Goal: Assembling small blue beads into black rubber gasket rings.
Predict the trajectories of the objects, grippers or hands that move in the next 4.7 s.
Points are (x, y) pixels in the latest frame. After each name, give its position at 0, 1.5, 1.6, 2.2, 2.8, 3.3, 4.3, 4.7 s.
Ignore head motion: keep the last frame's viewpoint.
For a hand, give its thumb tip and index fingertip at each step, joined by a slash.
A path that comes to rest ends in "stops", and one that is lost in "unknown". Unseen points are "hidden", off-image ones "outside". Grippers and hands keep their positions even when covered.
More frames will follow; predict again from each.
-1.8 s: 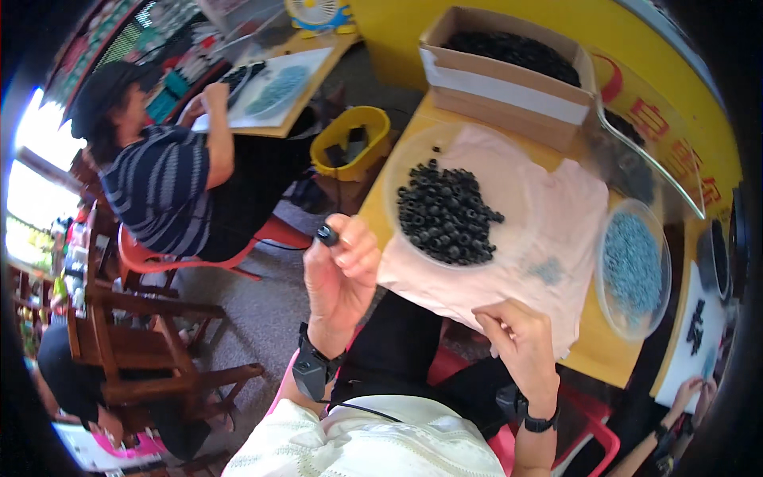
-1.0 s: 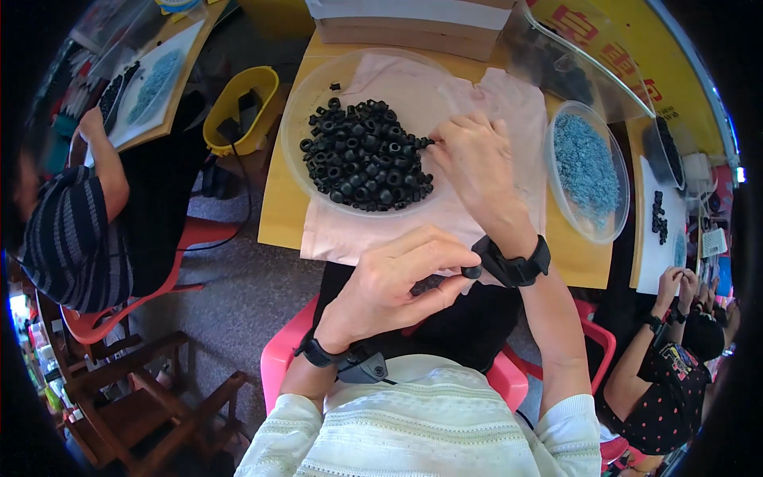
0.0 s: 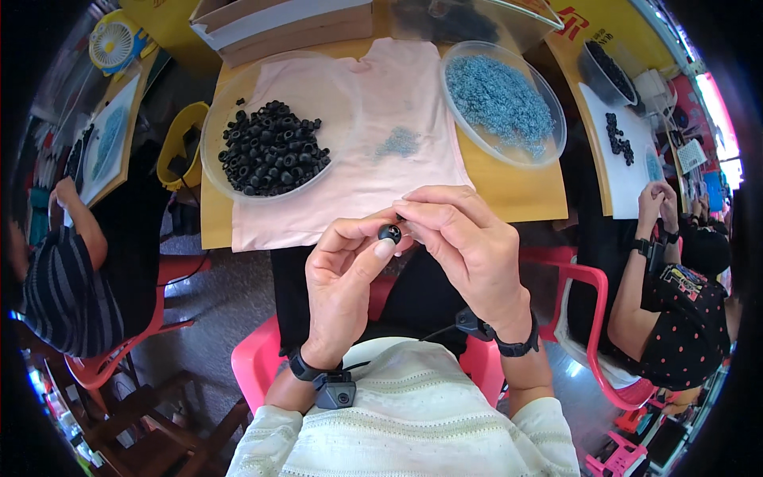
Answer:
black barrel-shaped housing: (389, 234) (401, 201) (400, 203) (403, 238) (399, 243) (406, 245) stops
small black plunger insert: hidden (420, 189) (417, 192) (422, 234) (422, 234) (419, 243) (421, 240) (426, 237)
left hand: (386, 244)/(383, 227) (387, 209)/(384, 193) (389, 209)/(387, 193) (393, 251)/(397, 230) (387, 255)/(394, 235) (398, 257)/(400, 236) (402, 252)/(405, 232) (406, 256)/(406, 233)
right hand: (418, 226)/(411, 210) (429, 206)/(426, 184) (430, 206)/(424, 185) (433, 241)/(424, 218) (434, 240)/(425, 216) (430, 247)/(422, 224) (432, 245)/(420, 227) (440, 238)/(430, 228)

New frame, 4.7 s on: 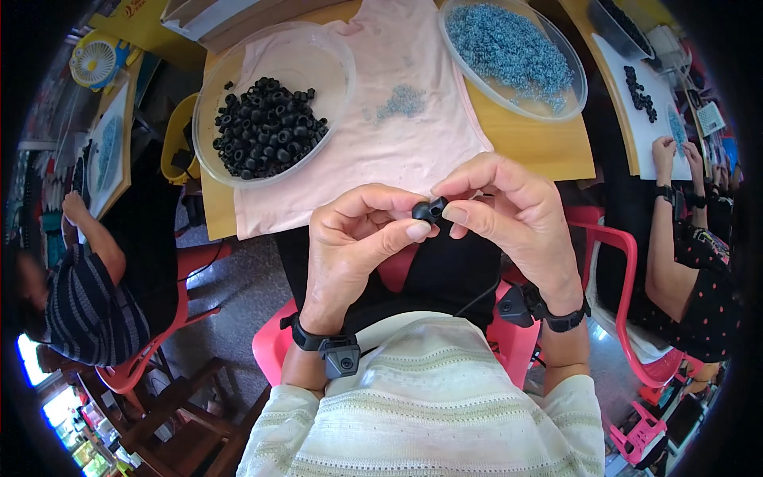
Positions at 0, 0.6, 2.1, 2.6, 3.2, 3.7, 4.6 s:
black barrel-shaped housing: (423, 212) (431, 208) (434, 197) (429, 195) (408, 180) (400, 166) (404, 167)
small black plunger insert: (439, 205) (441, 199) (436, 184) (430, 180) (421, 175) (413, 168) hidden
left hand: (419, 228)/(417, 202) (416, 215)/(418, 203) (414, 192)/(419, 206) (404, 192)/(418, 185) (395, 173)/(406, 167) (396, 178)/(396, 148) (400, 181)/(394, 146)
right hand: (454, 207)/(443, 195) (448, 216)/(453, 194) (434, 209)/(441, 181) (441, 204)/(441, 174) (433, 181)/(433, 174) (424, 178)/(427, 170) (433, 146)/(439, 154)

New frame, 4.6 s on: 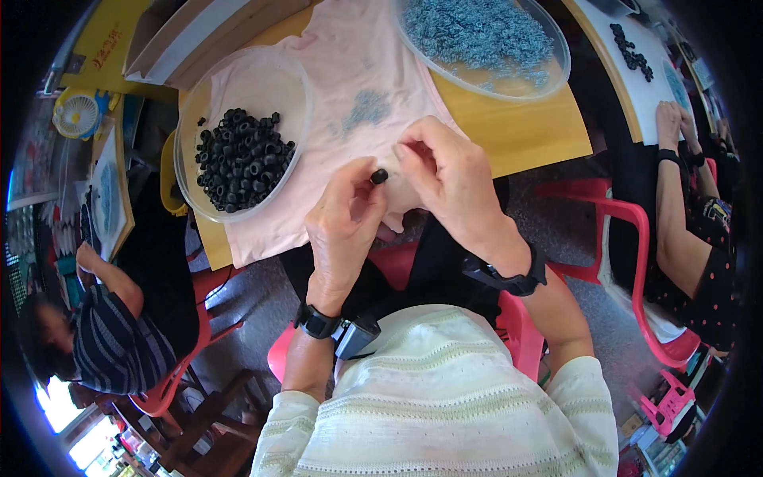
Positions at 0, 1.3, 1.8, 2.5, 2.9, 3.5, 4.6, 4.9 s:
black barrel-shaped housing: (379, 176) hidden hidden (388, 179) (367, 176) (354, 175) (339, 180) (315, 198)
left hand: (379, 191)/(364, 158) (384, 203)/(359, 156) (387, 205)/(368, 156) (387, 194)/(371, 147) (366, 186)/(364, 166) (355, 187)/(350, 167) (341, 189)/(332, 173) (320, 209)/(305, 189)
right hand: (403, 152)/(410, 159) (351, 146)/(376, 156) (354, 145)/(377, 156) (364, 128)/(390, 147) (398, 145)/(413, 159) (489, 133)/(490, 121) (383, 141)/(379, 135) (346, 138)/(350, 130)

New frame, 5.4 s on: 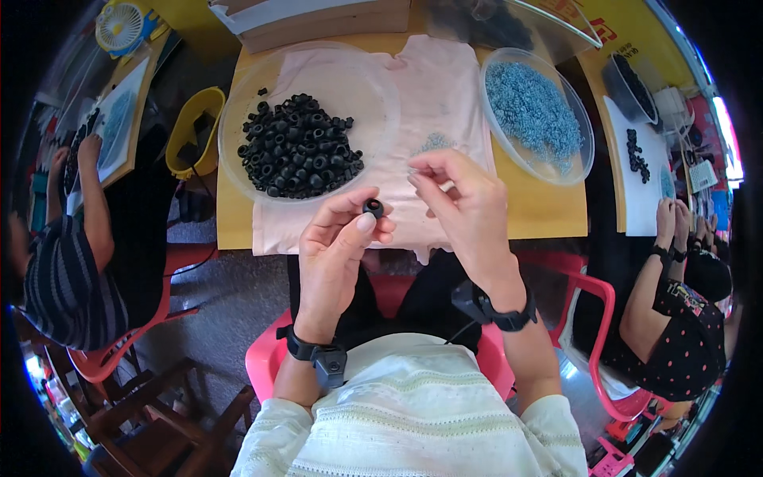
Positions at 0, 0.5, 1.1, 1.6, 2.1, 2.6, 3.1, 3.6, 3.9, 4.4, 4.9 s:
black barrel-shaped housing: (373, 209) (431, 232) (422, 228) (419, 219) (381, 220) (367, 218) (432, 210) (470, 258) (471, 270) (475, 288) (469, 286)
small black plunger insert: (467, 173) (467, 173) (467, 173) (467, 173) (467, 173) (463, 172) (475, 178) (510, 261) (505, 284) (503, 294) (487, 284)
small bluish metal spring: (412, 172) (448, 225) (433, 221) (423, 219) (382, 218) (367, 215) (436, 208) (476, 258) hidden hidden hidden
left hand: (367, 218)/(368, 188) (423, 243)/(424, 219) (414, 237)/(418, 218) (407, 226)/(415, 207) (370, 227)/(375, 211) (359, 226)/(355, 205) (427, 221)/(425, 201) (458, 268)/(464, 245) (461, 282)/(467, 257) (465, 298)/(471, 276) (459, 297)/(460, 278)
right hand: (418, 178)/(416, 166) (457, 235)/(452, 214) (439, 239)/(438, 212) (452, 230)/(447, 207) (464, 205)/(465, 193) (453, 181)/(457, 165) (472, 192)/(475, 177) (502, 267)/(499, 244) (497, 284)/(497, 262) (494, 294)/(489, 272) (483, 287)/(484, 265)

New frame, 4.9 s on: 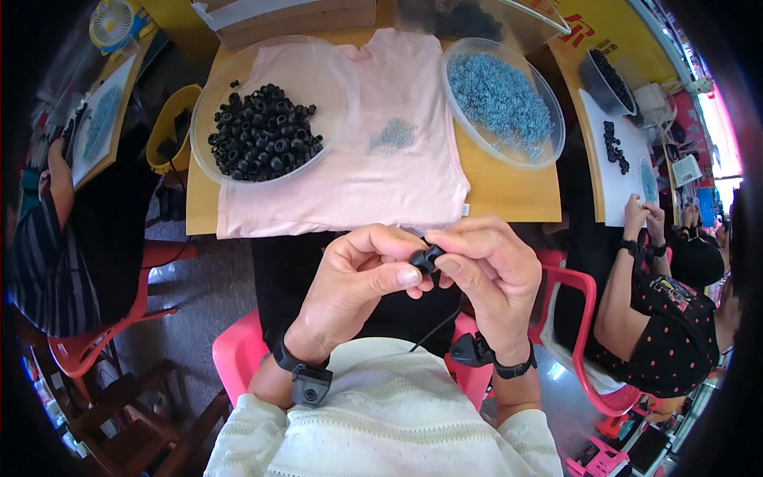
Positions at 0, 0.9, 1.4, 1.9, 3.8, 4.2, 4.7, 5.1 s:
black barrel-shaped housing: (422, 261) (438, 274) (433, 240) (393, 204) hidden hidden (405, 196) (399, 194)
small black plunger insert: (435, 253) (447, 260) (449, 225) (419, 200) hidden hidden hidden hidden
left hand: (411, 272)/(413, 253) (420, 273)/(435, 261) (412, 233)/(422, 222) (388, 212)/(393, 189) (393, 223)/(390, 168) (395, 228)/(396, 171) (393, 209)/(394, 154) (392, 208)/(402, 179)
right hand: (438, 262)/(436, 237) (436, 279)/(444, 251) (438, 249)/(449, 221) (417, 219)/(418, 199) (382, 155)/(401, 175) (384, 158)/(404, 179) (402, 137)/(410, 165) (417, 201)/(418, 189)

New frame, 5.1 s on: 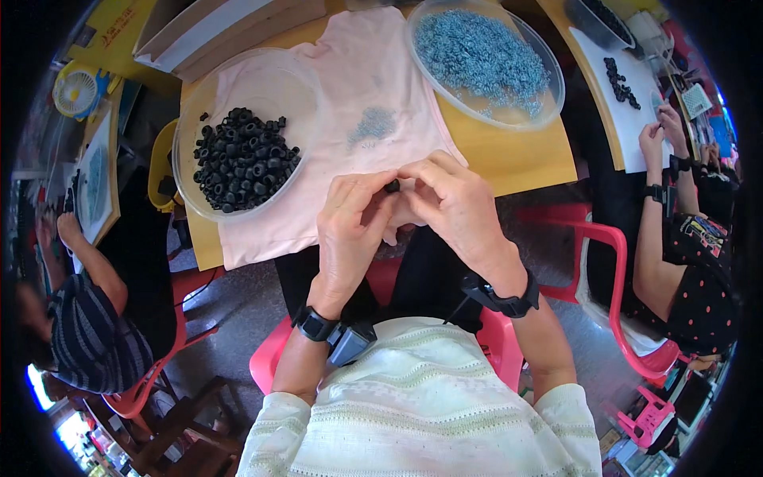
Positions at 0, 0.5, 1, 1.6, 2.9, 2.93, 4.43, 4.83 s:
black barrel-shaped housing: (391, 186) (383, 189) (380, 188) (383, 193) (400, 216) (401, 216) (412, 229) (409, 209)
small black plunger insert: hidden hidden (391, 185) (397, 185) (406, 201) (407, 201) (412, 215) (411, 195)
left hand: (388, 202)/(390, 170) (379, 201)/(379, 178) (375, 198)/(373, 176) (374, 201)/(376, 181) (390, 226)/(389, 212) (390, 227)/(390, 212) (379, 215)/(428, 226) (385, 206)/(411, 191)
right hand: (411, 190)/(410, 177) (403, 194)/(403, 182) (406, 187)/(399, 178) (412, 185)/(407, 177) (421, 207)/(415, 195) (421, 208)/(415, 195) (411, 243)/(411, 205) (413, 218)/(419, 189)

